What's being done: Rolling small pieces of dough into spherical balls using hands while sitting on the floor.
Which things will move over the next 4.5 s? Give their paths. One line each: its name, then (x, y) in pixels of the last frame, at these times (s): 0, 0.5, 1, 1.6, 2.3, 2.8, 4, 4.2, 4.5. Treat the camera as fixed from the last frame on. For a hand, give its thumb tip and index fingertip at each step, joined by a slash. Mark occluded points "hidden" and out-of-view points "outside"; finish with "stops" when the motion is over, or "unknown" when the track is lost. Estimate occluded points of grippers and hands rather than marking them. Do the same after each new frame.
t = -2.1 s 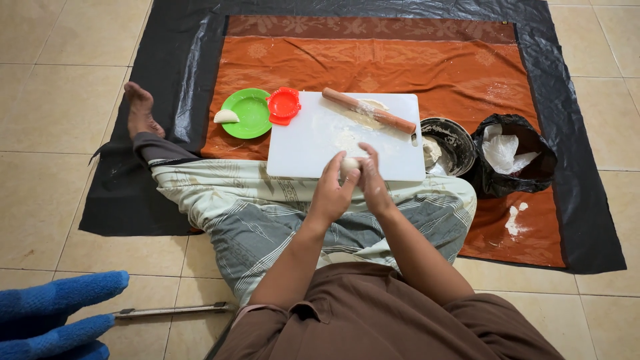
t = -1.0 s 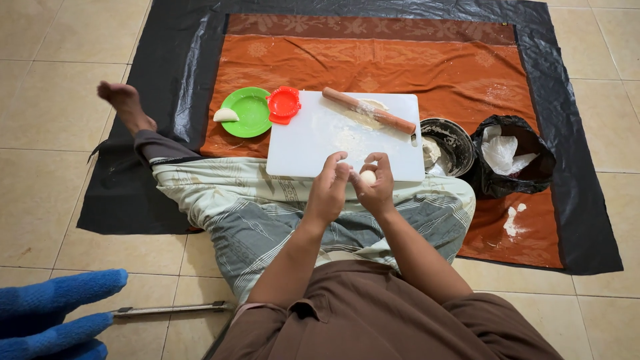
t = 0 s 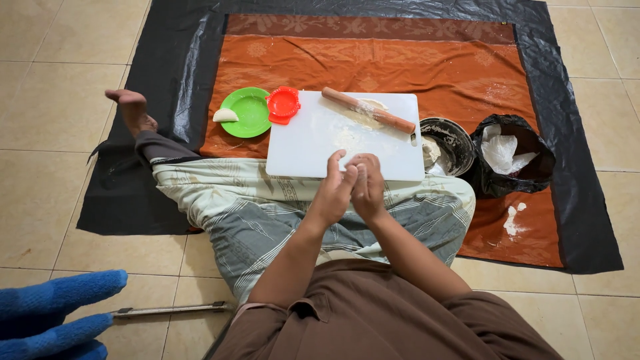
small white dough ball: (346, 163) (364, 176) (356, 174) (346, 171) hidden hidden (340, 176) hidden hidden
left hand: (355, 163)/(345, 151) (357, 166)/(351, 153) (322, 152)/(332, 163) (354, 166)/(360, 160) (320, 151)/(329, 167) (328, 156)/(343, 156) (334, 150)/(345, 159) (336, 149)/(339, 148) (319, 144)/(330, 145)
right hand: (362, 166)/(345, 170) (370, 156)/(362, 169) (365, 164)/(344, 164) (354, 162)/(360, 174) (363, 169)/(342, 165) (360, 167)/(350, 171) (354, 185)/(341, 161) (358, 168)/(347, 166) (355, 139)/(356, 152)

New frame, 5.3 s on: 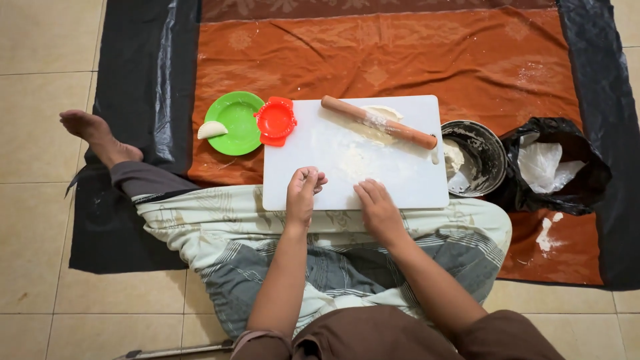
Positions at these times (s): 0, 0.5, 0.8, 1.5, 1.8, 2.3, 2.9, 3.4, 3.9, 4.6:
small white dough ball: hidden (356, 153) (365, 156) (393, 165) (396, 166) (388, 171) (388, 181) (387, 169) (373, 182) (340, 173)
left hand: (314, 171)/(317, 171) (314, 164)/(318, 164) (320, 163)/(323, 162) (326, 159)/(320, 157) (324, 155)/(318, 155) (317, 150)/(314, 152) (312, 150)/(311, 155) (316, 151)/(314, 157) (316, 176)/(312, 164) (352, 165)/(345, 175)
right hand: (364, 201)/(354, 185) (359, 158)/(355, 152) (359, 163)/(370, 146) (397, 143)/(395, 153) (415, 136)/(399, 156) (397, 147)/(387, 168) (389, 157)/(387, 172) (372, 159)/(378, 174) (358, 176)/(365, 188) (365, 176)/(357, 172)

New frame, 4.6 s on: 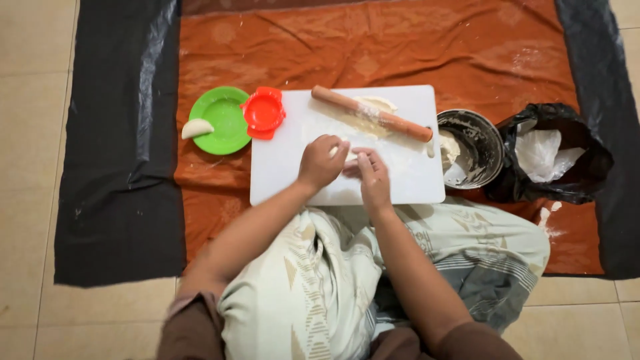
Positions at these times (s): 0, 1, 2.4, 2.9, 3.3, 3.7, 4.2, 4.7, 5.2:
small white dough ball: (335, 152) (377, 158) (385, 157) (381, 155) (377, 153) (373, 150) (346, 155) hidden hidden
left hand: (347, 143)/(340, 155) (357, 141)/(358, 143) (371, 150)/(375, 149) (344, 128)/(344, 154) (353, 134)/(360, 133) (367, 147)/(368, 138) (343, 127)/(350, 149) (360, 142)/(367, 148) (325, 130)/(331, 142)
right hand: (363, 154)/(354, 151) (361, 145)/(372, 155) (375, 144)/(380, 146) (373, 157)/(359, 147) (370, 146)/(368, 151) (391, 145)/(381, 128) (365, 162)/(351, 139) (383, 144)/(376, 154) (362, 153)/(343, 141)

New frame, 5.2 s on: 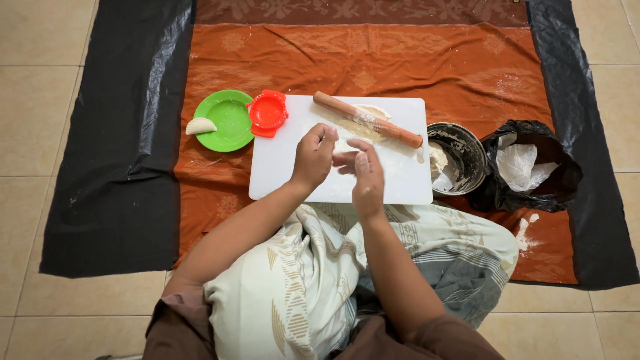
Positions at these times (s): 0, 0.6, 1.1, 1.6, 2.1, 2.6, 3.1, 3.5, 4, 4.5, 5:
small white dough ball: hidden hidden (370, 158) (360, 151) (350, 144) (339, 137) (341, 159) (344, 153) (347, 145) (328, 149) (353, 157)
left hand: (332, 129)/(336, 143) (340, 115)/(355, 122) (362, 141)/(361, 132) (330, 118)/(340, 140) (342, 132)/(351, 132) (346, 136)/(345, 122) (344, 130)/(347, 138) (339, 124)/(344, 122) (364, 144)/(355, 119) (324, 118)/(327, 151) (331, 122)/(349, 130)
right hand: (366, 153)/(349, 142) (363, 139)/(353, 148) (386, 135)/(377, 139) (380, 150)/(362, 140) (355, 142)/(351, 154) (371, 153)/(358, 132) (351, 142)/(338, 143) (359, 140)/(357, 147) (382, 145)/(362, 128) (383, 148)/(357, 136) (362, 142)/(354, 154)

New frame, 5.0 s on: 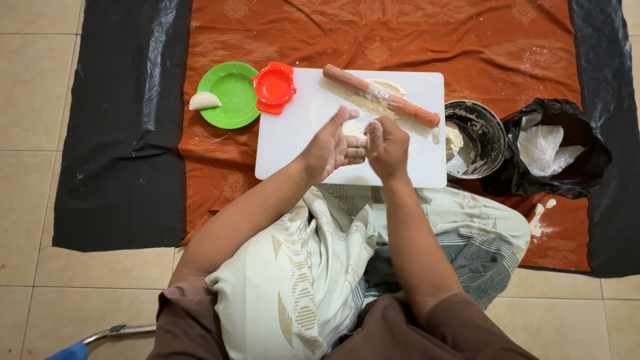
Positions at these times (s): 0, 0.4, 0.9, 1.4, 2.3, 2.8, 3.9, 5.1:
small white dough ball: (364, 139) (381, 144) hidden hidden (323, 123) hidden (335, 127) hidden
left hand: (341, 101)/(360, 109) (361, 119)/(367, 120) (334, 101)/(342, 117) (336, 97)/(346, 109) (337, 102)/(337, 119) (346, 103)/(356, 99) (318, 95)/(337, 118) (379, 87)/(376, 108)
right hand: (374, 122)/(365, 135) (388, 122)/(384, 132) (380, 143)/(360, 127) (360, 127)/(356, 132) (390, 138)/(363, 118) (375, 125)/(358, 126) (393, 140)/(361, 125) (382, 110)/(373, 108)

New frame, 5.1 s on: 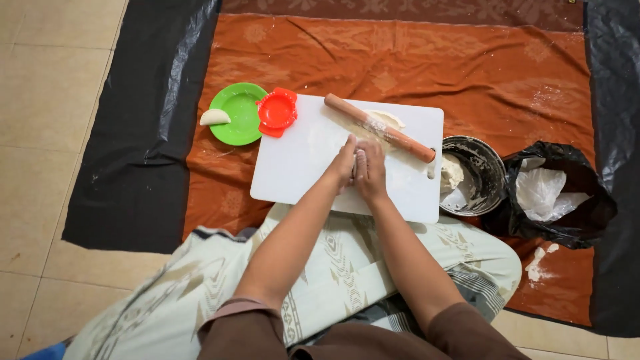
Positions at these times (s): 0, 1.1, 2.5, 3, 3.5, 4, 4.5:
small white dough ball: hidden (365, 170) (354, 167) (343, 166) (305, 155) (309, 166) (293, 162)
left hand: (358, 130)/(362, 146) (327, 141)/(332, 150) (320, 143)/(323, 145) (315, 146)/(318, 150) (314, 148)/(316, 150) (324, 160)/(321, 163) (305, 155)/(304, 152)
right hand: (362, 151)/(354, 147) (351, 155)/(363, 160) (335, 160)/(349, 162) (320, 160)/(338, 162) (334, 168)/(329, 147) (341, 168)/(336, 168) (334, 165)/(335, 169)

